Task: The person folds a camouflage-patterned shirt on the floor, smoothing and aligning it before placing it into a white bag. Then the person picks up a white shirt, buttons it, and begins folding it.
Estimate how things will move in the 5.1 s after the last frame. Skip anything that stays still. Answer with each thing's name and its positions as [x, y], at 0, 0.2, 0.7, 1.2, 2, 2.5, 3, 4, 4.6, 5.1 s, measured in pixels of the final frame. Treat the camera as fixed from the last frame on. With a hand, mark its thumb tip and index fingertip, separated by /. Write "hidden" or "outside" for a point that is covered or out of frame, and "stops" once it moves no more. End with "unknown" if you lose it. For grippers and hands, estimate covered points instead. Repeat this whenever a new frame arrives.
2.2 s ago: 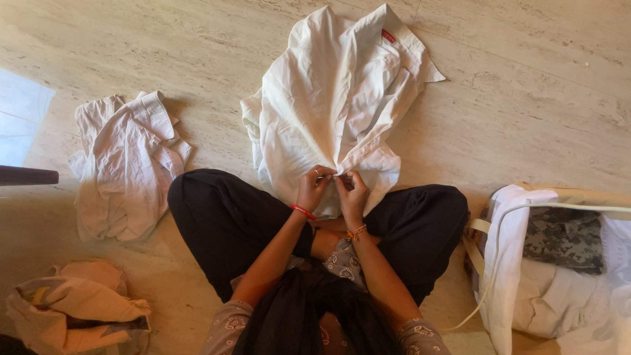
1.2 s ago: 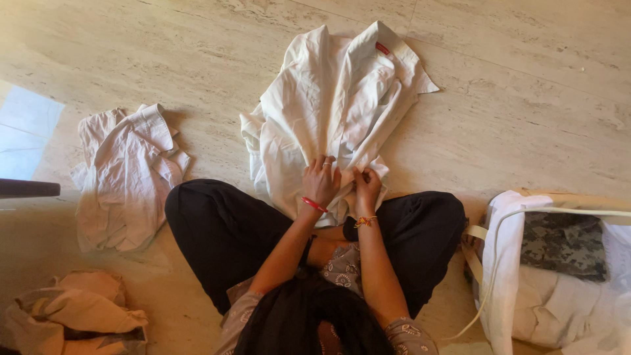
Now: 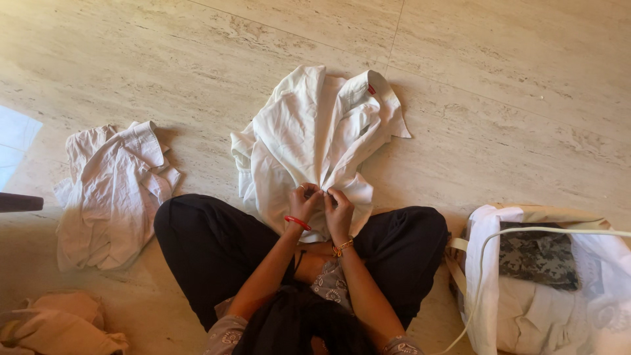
white button-up shirt with red collar label: [315, 150] [317, 150] [317, 151] [317, 152] [324, 145] [322, 152] [312, 154] [302, 157] [307, 155] [309, 155]
left hand: [321, 190]/[318, 190] [319, 191]/[318, 190] [320, 193]/[319, 191] [321, 191]/[321, 191] [332, 173]/[333, 164] [326, 172]/[323, 172] [319, 183]/[316, 181] stops
right hand: [326, 194]/[328, 188] [327, 196]/[326, 192] [324, 197]/[329, 193] [324, 195]/[327, 193] [347, 172]/[358, 173] [349, 173]/[355, 174] [324, 186]/[326, 181] [322, 188]/[322, 182] [324, 189]/[323, 185] [323, 191]/[326, 188]

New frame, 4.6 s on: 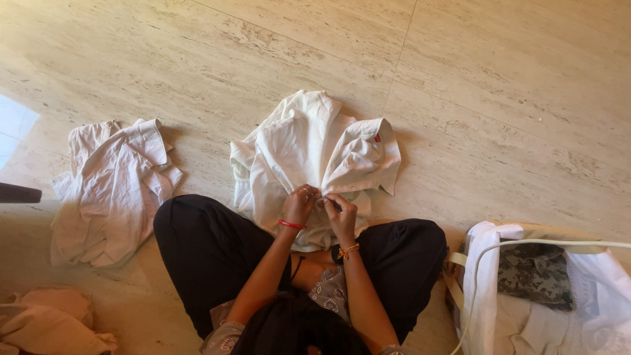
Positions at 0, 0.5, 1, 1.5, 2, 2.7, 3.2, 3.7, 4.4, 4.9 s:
left hand: [318, 193]/[317, 193] [320, 196]/[319, 195] [322, 195]/[321, 192] [319, 195]/[318, 192] [320, 195]/[319, 193] [328, 205]/[326, 202] [342, 166]/[337, 166] [317, 195]/[317, 193] [322, 197]/[321, 194] [322, 198]/[321, 196]
right hand: [325, 198]/[325, 194] [325, 200]/[327, 198] [325, 198]/[330, 195] [324, 198]/[326, 194] [325, 200]/[328, 195] [355, 195]/[353, 196] [365, 197]/[366, 199] [329, 194]/[334, 190] [329, 199]/[332, 197] [328, 202]/[329, 203]

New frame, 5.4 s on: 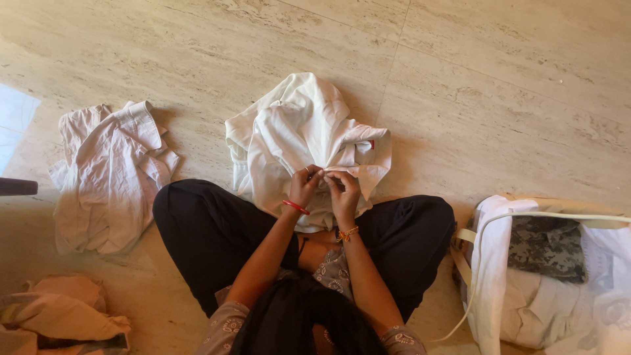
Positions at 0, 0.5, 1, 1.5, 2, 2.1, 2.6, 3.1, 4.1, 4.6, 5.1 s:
white button-up shirt with red collar label: [306, 149] [306, 150] [311, 152] [314, 155] [293, 155] stops
left hand: [323, 172]/[324, 174] [331, 178]/[331, 178] [363, 145]/[354, 130] [311, 151]/[314, 154] [303, 177]/[304, 166] [308, 178]/[308, 169] [306, 175]/[302, 169] [306, 176]/[301, 170] [312, 181]/[309, 185] [309, 178]/[311, 182] [310, 178]/[305, 183]
right hand: [327, 178]/[330, 176] [353, 175]/[353, 173] [382, 177]/[381, 179] [360, 170]/[360, 169] [326, 174]/[323, 172] [326, 174]/[323, 173] [309, 179]/[313, 174] [310, 182]/[310, 176] [311, 185]/[316, 182] stops

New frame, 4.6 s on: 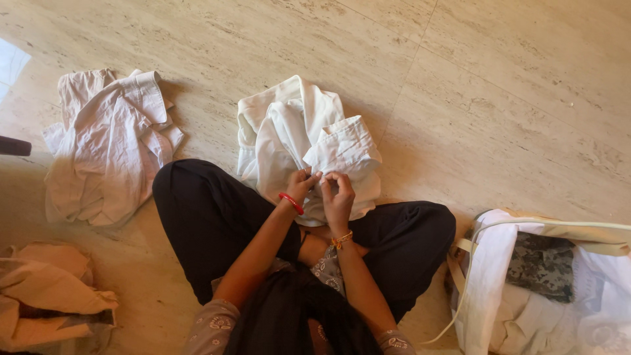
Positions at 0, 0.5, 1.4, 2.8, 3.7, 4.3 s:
left hand: [320, 174]/[321, 178] [321, 173]/[314, 178] [335, 162]/[323, 158] [303, 170]/[307, 175] [301, 181]/[302, 160] [314, 170]/[317, 169]
right hand: [324, 180]/[328, 177] [324, 180]/[328, 177] [344, 181]/[343, 172] [394, 182]/[386, 176] [387, 177]/[382, 166] [325, 189]/[337, 164]

